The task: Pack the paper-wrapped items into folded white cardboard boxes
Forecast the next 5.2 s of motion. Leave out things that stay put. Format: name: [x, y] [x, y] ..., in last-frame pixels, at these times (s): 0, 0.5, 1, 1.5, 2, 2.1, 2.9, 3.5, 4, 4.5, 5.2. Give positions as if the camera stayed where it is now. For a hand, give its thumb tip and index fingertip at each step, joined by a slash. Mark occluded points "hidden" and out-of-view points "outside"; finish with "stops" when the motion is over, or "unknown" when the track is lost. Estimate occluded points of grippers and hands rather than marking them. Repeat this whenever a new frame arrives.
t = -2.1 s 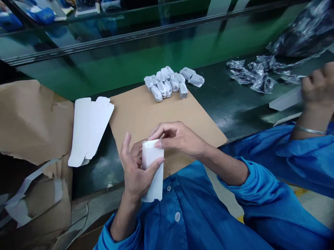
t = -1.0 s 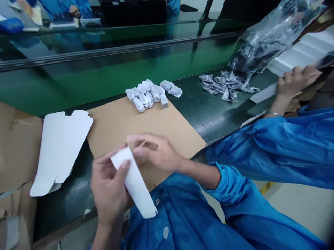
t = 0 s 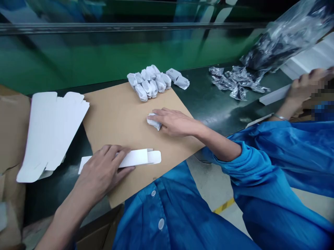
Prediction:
white cardboard box: [119, 160] [118, 158] [118, 160] [114, 161] [111, 162] [110, 162] [205, 102] [202, 105] [202, 105] [202, 105] hidden
white cardboard box: hidden hidden hidden hidden hidden hidden [45, 125] [141, 132] [152, 157] [155, 157] [154, 144]
paper-wrapped item: [154, 121] [170, 124] [158, 155] [153, 151] [149, 152] [148, 151] hidden hidden hidden hidden hidden
left hand: [133, 163]/[129, 150] [142, 161]/[155, 152] [138, 164]/[151, 167] [140, 160]/[152, 158] [139, 161]/[151, 162] [138, 160]/[149, 160] [51, 145]/[51, 136] [145, 174]/[126, 156] [124, 162]/[125, 151] [121, 162]/[123, 162] [100, 164]/[100, 150]
right hand: [161, 124]/[147, 118] [174, 127]/[169, 116] [160, 157]/[151, 150] [154, 155]/[149, 136] [154, 156]/[146, 142] [151, 153]/[149, 135] [215, 95]/[216, 87] [141, 140]/[138, 135] [151, 170]/[143, 143] [152, 166]/[142, 147] [159, 150]/[155, 135]

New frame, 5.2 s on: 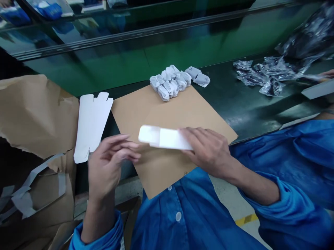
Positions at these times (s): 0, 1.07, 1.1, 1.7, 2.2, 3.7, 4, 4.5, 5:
white cardboard box: [175, 140] [164, 170] [164, 170] [160, 171] [158, 171] [148, 150] [147, 151] [147, 150] [142, 153]
paper-wrapped item: [202, 80] [202, 80] [202, 80] [202, 80] [202, 80] [202, 82] [196, 107] [176, 143] [171, 145]
left hand: [131, 152]/[131, 141] [167, 160]/[161, 147] [167, 159]/[162, 146] [167, 154]/[150, 127] [166, 156]/[153, 127] [160, 153]/[158, 137] [164, 149]/[175, 142] [162, 154]/[174, 155] [163, 154]/[173, 154]
right hand: [180, 146]/[176, 131] [167, 120]/[168, 131] [164, 124]/[167, 133] [160, 143]/[155, 141] [163, 151]/[156, 148] [202, 87]/[205, 81] [198, 112]/[196, 105] [178, 147]/[170, 139] [174, 145]/[171, 133]

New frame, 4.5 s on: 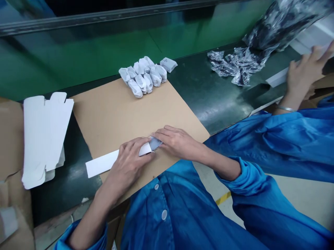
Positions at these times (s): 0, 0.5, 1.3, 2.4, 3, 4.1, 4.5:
white cardboard box: [119, 158] [112, 163] [127, 156] [237, 96] hidden hidden hidden
white cardboard box: hidden hidden hidden [136, 162] [144, 157] [152, 120] [125, 167]
paper-wrapped item: [155, 143] [146, 148] hidden hidden hidden hidden hidden
left hand: [142, 157]/[155, 155] [142, 158]/[152, 155] [140, 164]/[146, 159] [98, 172]/[90, 152] [115, 169]/[116, 162] [81, 179]/[75, 147] [140, 154]/[102, 131]
right hand: [157, 147]/[149, 140] [152, 146]/[148, 133] [153, 136]/[149, 122] [146, 168]/[137, 154] [154, 163]/[135, 145] [156, 137]/[156, 118] [129, 168]/[121, 138]

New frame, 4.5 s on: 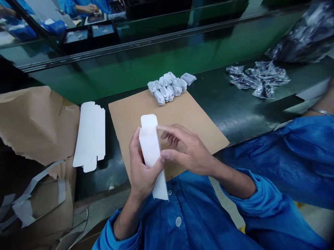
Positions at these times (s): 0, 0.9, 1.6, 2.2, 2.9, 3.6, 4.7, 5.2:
white cardboard box: [153, 160] [155, 170] [154, 163] [156, 146] [151, 151] [144, 152] [222, 112] hidden
white cardboard box: hidden hidden hidden hidden hidden hidden [155, 159] [163, 158]
paper-wrapped item: [188, 79] [188, 79] [190, 78] [203, 103] [193, 145] hidden hidden hidden
left hand: [164, 152]/[138, 130] [166, 158]/[136, 132] [136, 133]/[132, 134] [165, 157]/[165, 138] [166, 157]/[181, 159] [170, 153]/[175, 150] [136, 168]/[122, 146] [138, 165]/[142, 158]
right hand: [158, 160]/[152, 136] [154, 147]/[151, 146] [193, 80]/[191, 66] [204, 97]/[196, 95] [197, 142]/[189, 132] [173, 149]/[168, 133] [167, 165]/[162, 159] [168, 166]/[154, 146]

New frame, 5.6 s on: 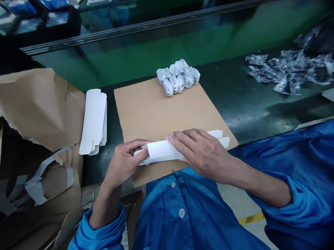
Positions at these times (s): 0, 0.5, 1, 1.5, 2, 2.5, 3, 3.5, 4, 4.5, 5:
white cardboard box: [178, 148] [182, 147] [155, 132] [166, 165] [180, 162] [179, 162] [156, 153] [148, 153] [141, 148] [146, 149] [146, 149]
paper-wrapped item: [168, 87] [168, 87] [168, 87] [168, 87] [168, 87] [168, 87] [169, 86] [164, 98] [170, 119] [179, 123] [181, 137]
left hand: [149, 150]/[152, 146] [150, 146]/[152, 144] [164, 149]/[132, 122] [171, 155]/[158, 134] [175, 153]/[155, 129] [175, 154]/[154, 123] [140, 127]/[135, 123] [155, 164]/[158, 144] [162, 157]/[162, 138] [155, 153]/[170, 152] [157, 152]/[169, 151]
right hand: [183, 152]/[168, 136] [185, 151]/[171, 137] [170, 149]/[168, 129] [183, 118]/[171, 118] [166, 139]/[164, 134] [168, 147]/[159, 142] [166, 97]/[168, 92] [176, 108]/[174, 110] [172, 105]/[170, 103] [182, 132]/[177, 123] [186, 130]/[182, 129]

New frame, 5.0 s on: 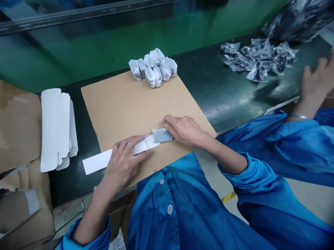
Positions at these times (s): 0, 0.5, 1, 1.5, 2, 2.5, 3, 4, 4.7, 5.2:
white cardboard box: [118, 156] [116, 157] [108, 157] [92, 158] [207, 100] [216, 97] [216, 97] hidden hidden hidden
white cardboard box: hidden hidden hidden hidden [48, 125] [126, 123] [140, 150] [119, 149] [141, 172] [142, 167]
paper-wrapped item: [162, 135] [157, 145] [146, 141] hidden hidden hidden hidden hidden hidden hidden
left hand: [137, 154]/[151, 151] [137, 155]/[151, 153] [137, 152]/[143, 145] [118, 158]/[109, 139] [67, 144]/[57, 135] [139, 168]/[120, 155] [115, 154]/[123, 149] [142, 146]/[98, 125] [152, 154]/[140, 140] [155, 151]/[122, 124]
right hand: [166, 127]/[163, 126] [164, 143]/[155, 137] [149, 146]/[141, 128] [137, 146]/[130, 132] [221, 75]/[220, 70] [123, 134]/[124, 130] [153, 158]/[140, 134] [137, 171]/[129, 135] [135, 131]/[140, 131] [134, 140]/[133, 136]

